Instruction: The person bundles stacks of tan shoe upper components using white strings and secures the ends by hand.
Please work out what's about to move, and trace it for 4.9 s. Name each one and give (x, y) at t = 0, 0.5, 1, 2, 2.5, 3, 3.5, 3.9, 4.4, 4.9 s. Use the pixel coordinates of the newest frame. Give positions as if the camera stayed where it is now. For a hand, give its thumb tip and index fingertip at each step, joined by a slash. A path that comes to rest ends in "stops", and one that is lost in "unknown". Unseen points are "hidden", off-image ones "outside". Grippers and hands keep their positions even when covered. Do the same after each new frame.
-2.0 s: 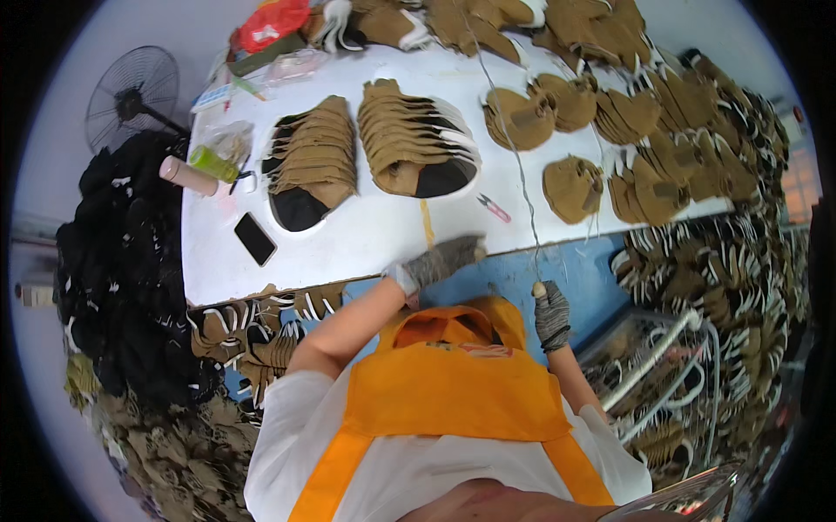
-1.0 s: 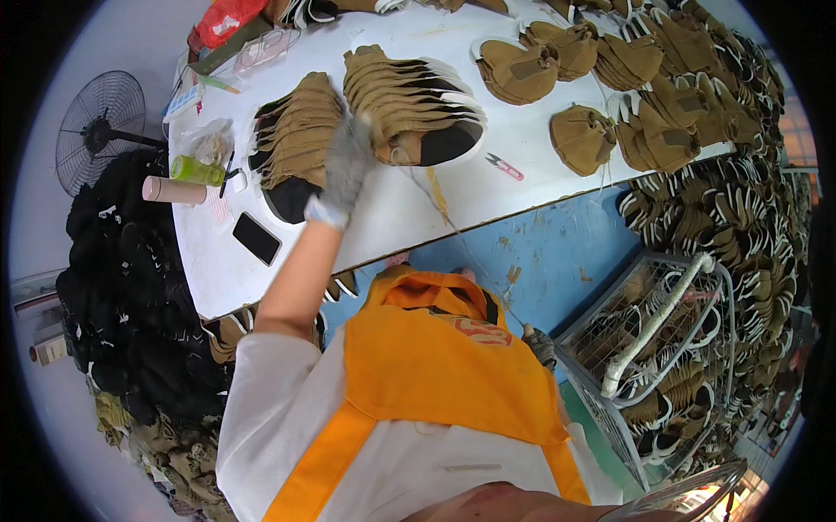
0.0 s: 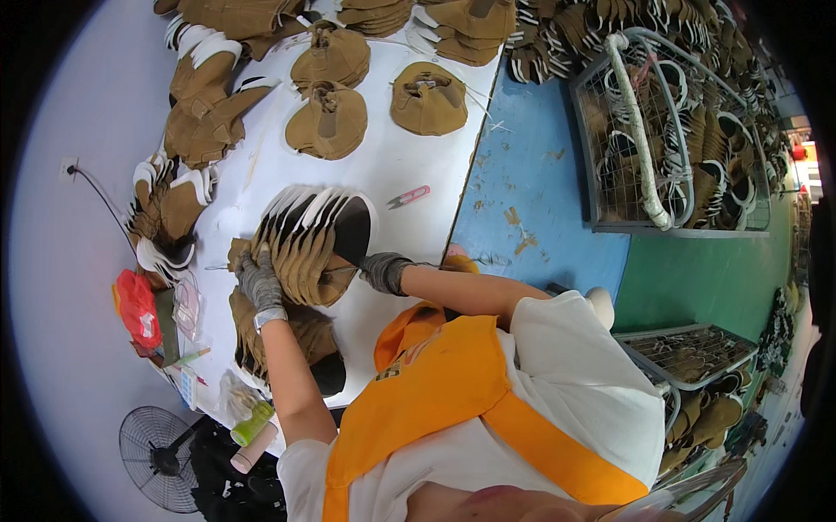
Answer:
looped metal threading wire: (333, 269) (381, 274) stops
stack of tan shoe uppers: (307, 245) (306, 249) (310, 245) (287, 244) stops
white string: (486, 111) (472, 102) (483, 77) (396, 175) (354, 194) (297, 202) (335, 174) (456, 90) outside (363, 10)
white string: hidden hidden hidden (466, 76) (466, 76) (456, 72) (504, 93) (554, 68) (553, 80) (537, 71)
left hand: (265, 248)/(245, 248) (260, 257)/(244, 256) (262, 247)/(241, 249) (275, 172)/(280, 168) (284, 182)/(292, 177) (298, 214)/(310, 206) (345, 193)/(358, 187) (449, 129)/(445, 115) outside (347, 33)/(356, 37)
right hand: (366, 279)/(372, 272) (484, 126)/(498, 122) (484, 108)/(475, 102) (519, 174)/(509, 179) (516, 144)/(513, 150) (481, 86)/(495, 83) (524, 79)/(510, 86) (645, 125)/(627, 116) (655, 162)/(635, 144) (612, 145)/(594, 142)

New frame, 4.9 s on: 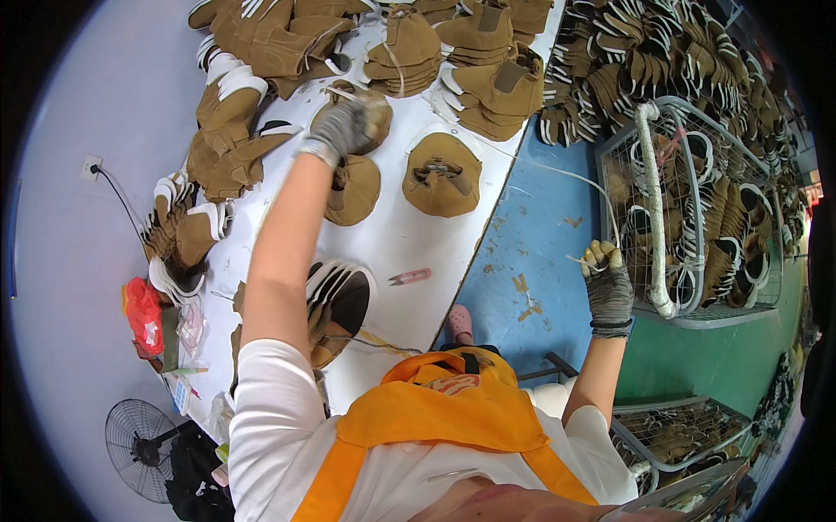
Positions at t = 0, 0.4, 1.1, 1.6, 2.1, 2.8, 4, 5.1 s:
white string: (385, 72) (361, 95) stops
white string: (555, 170) (523, 165) (342, 398) (230, 408) (236, 444) (288, 347) (291, 346) (284, 335)
left hand: (365, 98)/(374, 103) (397, 153)/(376, 157) (311, 412)/(315, 391) (245, 417)/(250, 400) (138, 391)/(133, 382) (237, 307)/(238, 306) (242, 283)/(239, 281) (248, 280)/(249, 283)
right hand: (621, 253)/(603, 246) (571, 238)/(556, 235) (402, 378)/(399, 361) (312, 448)/(294, 411) (354, 448)/(352, 440) (444, 348)/(449, 341) (440, 358)/(447, 356) (442, 364)/(452, 367)

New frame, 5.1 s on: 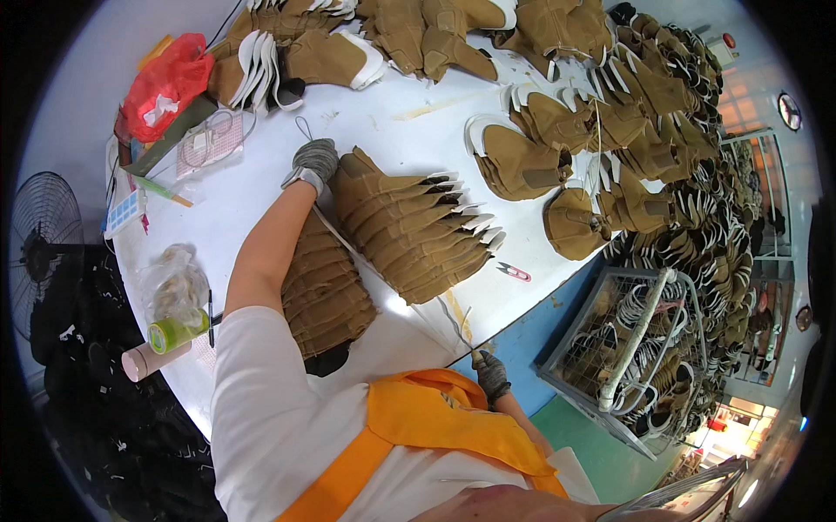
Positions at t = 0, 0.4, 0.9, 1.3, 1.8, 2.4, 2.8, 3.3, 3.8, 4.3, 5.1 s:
looped metal threading wire: (444, 304) (440, 298) (436, 293) (446, 317) (469, 351) (494, 386) (503, 387) (460, 390) (402, 322) (408, 328) (331, 205)
white string: (337, 235) (276, 184) (394, 266) (394, 266) (471, 340) (438, 298) (439, 306) (425, 319) stops
left hand: (332, 149)/(327, 152) (227, 94)/(239, 90) (444, 291)/(449, 234) (437, 280)/(443, 228) (431, 271)/(442, 220) (456, 335)/(464, 313) (467, 326)/(467, 307) (412, 383)/(404, 367) (270, 270)/(251, 244) (295, 250)/(284, 236) (334, 176)/(346, 169)
right hand: (474, 355)/(473, 361) (469, 347)/(467, 349) (465, 340)/(466, 339) (504, 396)/(501, 398) (522, 412)/(523, 413) (539, 449)/(538, 448) (554, 427)/(554, 435) (539, 411)/(541, 413) (512, 422)/(510, 426) (486, 420)/(485, 424) (474, 425)/(474, 429)

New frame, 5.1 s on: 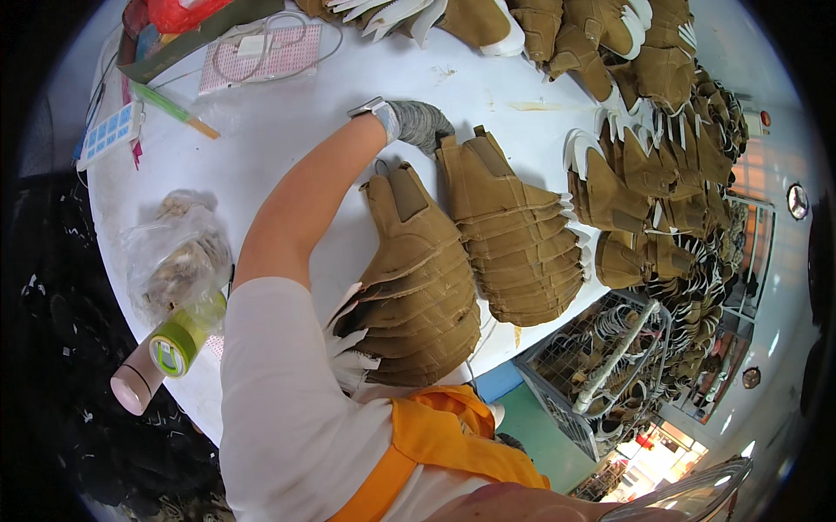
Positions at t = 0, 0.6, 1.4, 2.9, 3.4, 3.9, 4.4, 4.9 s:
looped metal threading wire: (384, 167) (384, 164) (473, 357) stops
stack of tan shoe uppers: (512, 235) (514, 235) (500, 234) (508, 234) (502, 232) (501, 234) (517, 249) (531, 269)
left hand: (431, 147)/(444, 142) (442, 113)/(451, 114) (431, 120)/(431, 115) (432, 134)/(440, 139) (432, 145)/(443, 148) (422, 148)/(429, 149) (481, 230)/(495, 208) (508, 304)/(533, 278)
right hand: (488, 419)/(485, 422) (491, 429)/(488, 430) (490, 359)/(488, 352) unknown

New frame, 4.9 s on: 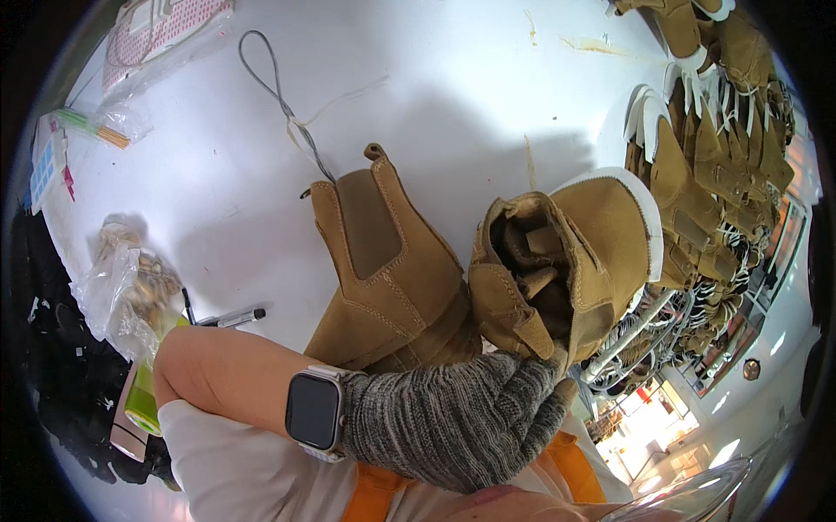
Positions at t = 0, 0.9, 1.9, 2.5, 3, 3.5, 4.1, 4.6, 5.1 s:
looped metal threading wire: (294, 124) (294, 124) (294, 124) (294, 124) (294, 124) (294, 124) (463, 368) (466, 393) (459, 389)
stack of tan shoe uppers: (562, 268) (529, 239) (523, 251) (522, 253) (525, 242) (533, 226) stops
stack of tan shoe uppers: (389, 281) (389, 281) (389, 281) (389, 281) (389, 281) (389, 281) (389, 281) (376, 274) (377, 268)
left hand: (513, 415)/(559, 386) (434, 138)/(450, 117) (405, 156)/(418, 149) (423, 161)/(432, 167) (428, 98)/(439, 96) (205, 101)/(211, 90) (301, 132)/(306, 111) (308, 119)/(307, 111) (316, 127)/(311, 126)
right hand: (540, 309)/(528, 288) (542, 281)/(531, 257) (533, 287)/(522, 262) (535, 283)/(523, 258) (525, 259)/(512, 231) (542, 339)/(536, 322) (484, 372)/(476, 370) (492, 393)/(481, 398) (501, 403)/(493, 406)

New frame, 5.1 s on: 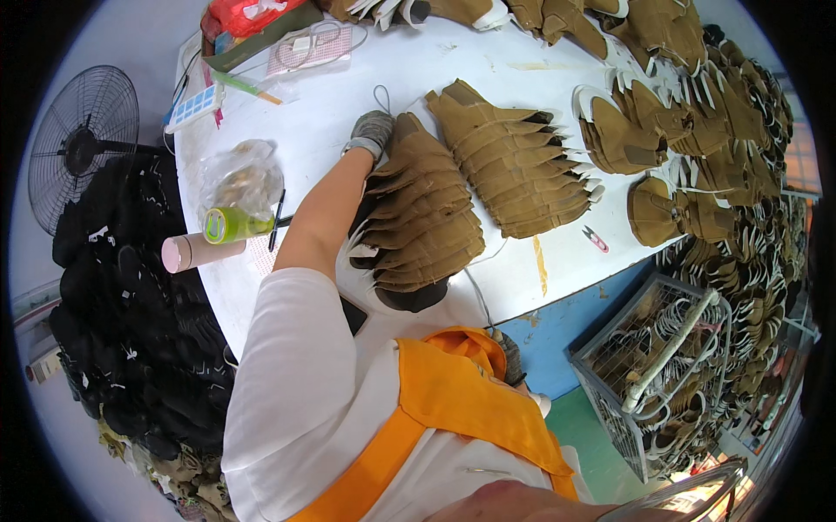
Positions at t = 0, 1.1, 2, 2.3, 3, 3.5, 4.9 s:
looped metal threading wire: (470, 277) (470, 279) (474, 289) (496, 315) (589, 281) (603, 234) (452, 224)
stack of tan shoe uppers: (418, 213) (414, 215) (419, 219) (410, 217) (456, 273) stops
white string: (492, 254) (492, 254) (492, 254) (492, 254) (492, 254) (509, 217) (535, 286)
left hand: (389, 121)/(386, 125) (395, 100)/(393, 107) (395, 104)/(383, 109) (391, 103)/(379, 103) (480, 219)/(480, 192) (513, 236)/(500, 235) (517, 252)/(533, 266)
right hand: (527, 381)/(519, 388) (525, 386)/(518, 391) (521, 387)/(515, 388) (551, 398)/(551, 405) (580, 388)/(568, 405) (586, 354)/(580, 353) (524, 326)/(521, 318)

